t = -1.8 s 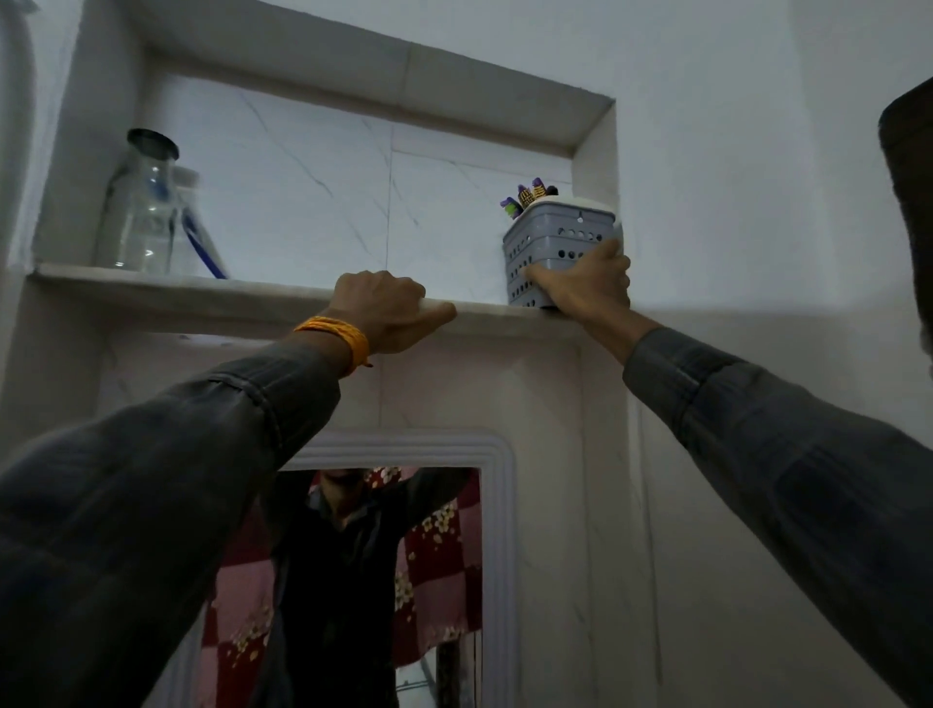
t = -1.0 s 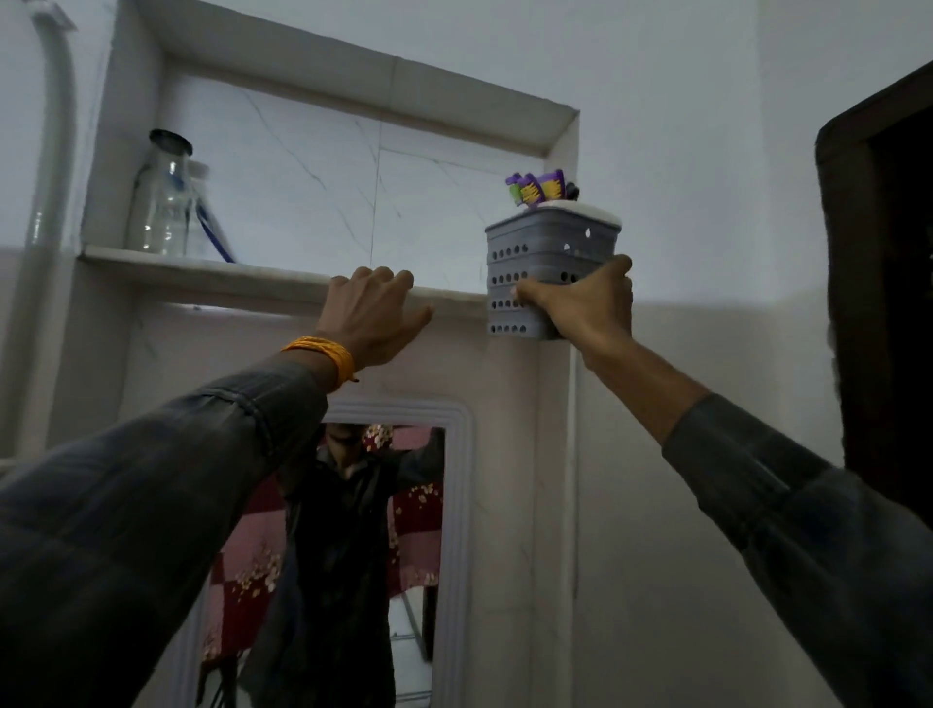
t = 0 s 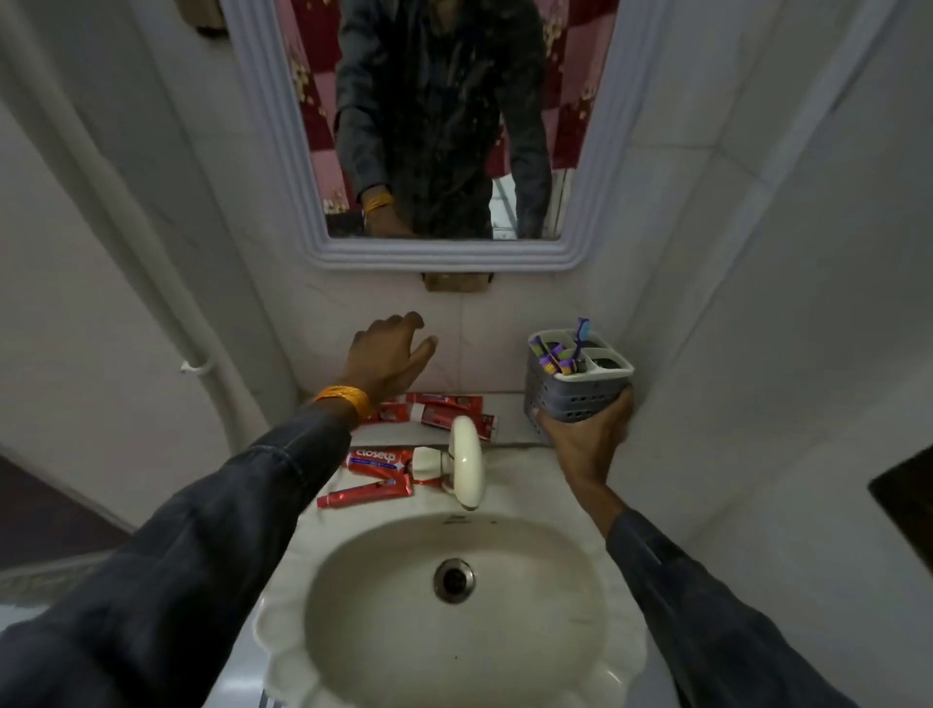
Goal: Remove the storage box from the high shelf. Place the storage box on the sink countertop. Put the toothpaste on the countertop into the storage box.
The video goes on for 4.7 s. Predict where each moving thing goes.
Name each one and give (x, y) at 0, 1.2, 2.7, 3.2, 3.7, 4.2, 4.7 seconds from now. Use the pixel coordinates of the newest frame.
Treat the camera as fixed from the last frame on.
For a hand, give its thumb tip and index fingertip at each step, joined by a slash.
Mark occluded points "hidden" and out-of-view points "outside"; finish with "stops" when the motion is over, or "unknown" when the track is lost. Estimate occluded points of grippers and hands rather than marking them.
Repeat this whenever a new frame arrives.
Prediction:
gray perforated storage box with toothbrushes: (577, 380) (557, 439) (553, 438) (548, 432) stops
large red Closeup toothpaste tube: (379, 461) (389, 458) (570, 387) (558, 391) (551, 384) (555, 387) (567, 386)
small red toothpaste tube: (367, 493) (367, 493) (367, 493) (367, 493) (379, 491) (486, 334) (550, 387)
left hand: (435, 336)/(420, 323) (390, 472)/(388, 442) (561, 387)/(552, 382) (478, 377)/(474, 375) (402, 490)/(410, 463) (471, 312)/(474, 301) (543, 376)/(549, 373)
right hand: (527, 413)/(613, 384) (519, 471)/(597, 448) (504, 457)/(577, 433) (504, 460)/(579, 437) (503, 454)/(578, 434) (499, 451)/(568, 424) (496, 445)/(572, 427)

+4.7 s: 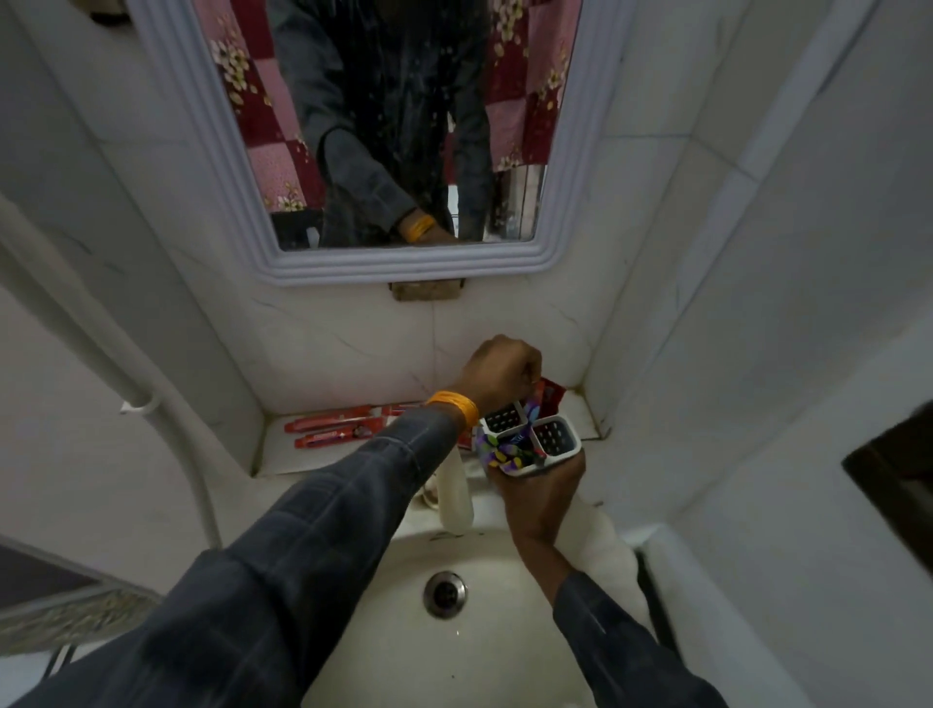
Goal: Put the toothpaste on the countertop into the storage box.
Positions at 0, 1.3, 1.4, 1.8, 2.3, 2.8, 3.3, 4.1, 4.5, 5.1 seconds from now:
gray perforated storage box with toothbrushes: (528, 439) (539, 452) (545, 453) (532, 443) (535, 451) (538, 450) (527, 434) (526, 434) (531, 445) (535, 443)
large red Closeup toothpaste tube: (550, 396) (551, 415) (558, 416) (546, 409) (544, 406) (542, 402) (540, 399) (538, 397) hidden hidden
small red toothpaste tube: (338, 435) (356, 424) (358, 425) (389, 359) (574, 399) (557, 441) (547, 441) (550, 439) hidden hidden
red toothpaste tube with wide white cap: (418, 429) (418, 429) (418, 429) (418, 429) (418, 429) (418, 429) (438, 429) (439, 344) (569, 372) (565, 387)
left hand: (524, 383)/(529, 380) (368, 430)/(364, 413) (375, 428)/(368, 413) (420, 375)/(404, 350) (581, 399)/(568, 373) (546, 411)/(545, 411) (441, 421)/(430, 411) (450, 350)/(433, 335) (579, 372)/(562, 357) (565, 396)/(554, 391)
right hand: (480, 458)/(556, 432) (493, 489)/(571, 459) (498, 491)/(577, 461) (482, 479)/(559, 446) (474, 468)/(554, 438) (479, 453)/(545, 437) (475, 468)/(552, 439) (480, 466)/(553, 434) (477, 468)/(553, 436) (479, 458)/(552, 430)

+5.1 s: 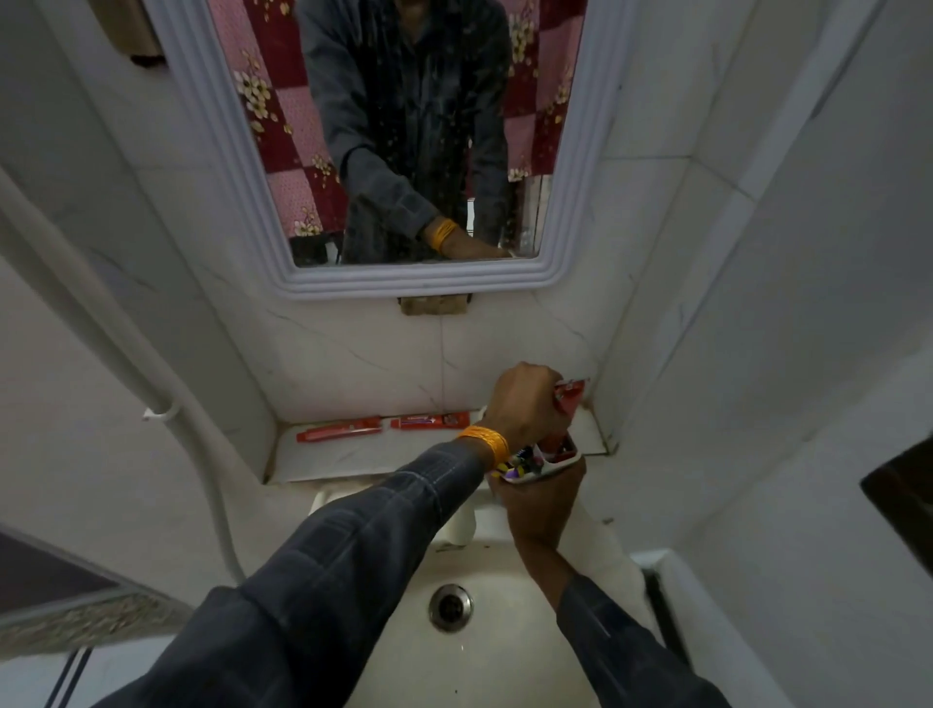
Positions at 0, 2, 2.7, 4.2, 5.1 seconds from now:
gray perforated storage box with toothbrushes: (539, 455) (532, 448) (525, 435) stops
red toothpaste tube with wide white cap: (566, 400) (548, 431) stops
small red toothpaste tube: (340, 429) (340, 429) (340, 429) (314, 427) (464, 371)
left hand: (568, 410)/(557, 404) (562, 419)/(534, 407) (412, 419)/(410, 417) (376, 421)/(377, 405) (483, 368)/(477, 353)
right hand: (484, 470)/(557, 443) (479, 459)/(543, 433) (481, 473)/(550, 441) (483, 470)/(552, 444) (477, 452)/(547, 434)

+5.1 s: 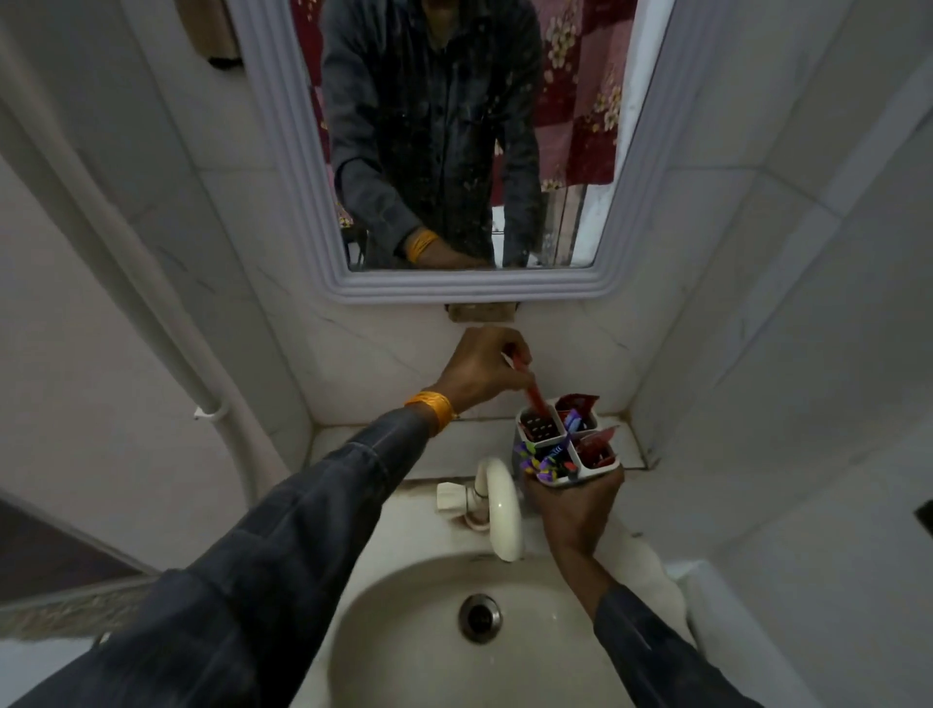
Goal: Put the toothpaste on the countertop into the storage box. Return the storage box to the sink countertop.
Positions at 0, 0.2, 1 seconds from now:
gray perforated storage box with toothbrushes: (566, 444) (566, 444) (615, 420)
large red Closeup toothpaste tube: (576, 406) (576, 407) (630, 381)
red toothpaste tube with wide white cap: (596, 444) (595, 443) (647, 415)
small red toothpaste tube: (529, 385) (539, 419) (592, 399)
left hand: (531, 379)/(525, 363) (544, 416)/(538, 397) (547, 381)/(546, 357)
right hand: (518, 463)/(589, 448) (519, 467)/(592, 450) (566, 425)/(633, 418)

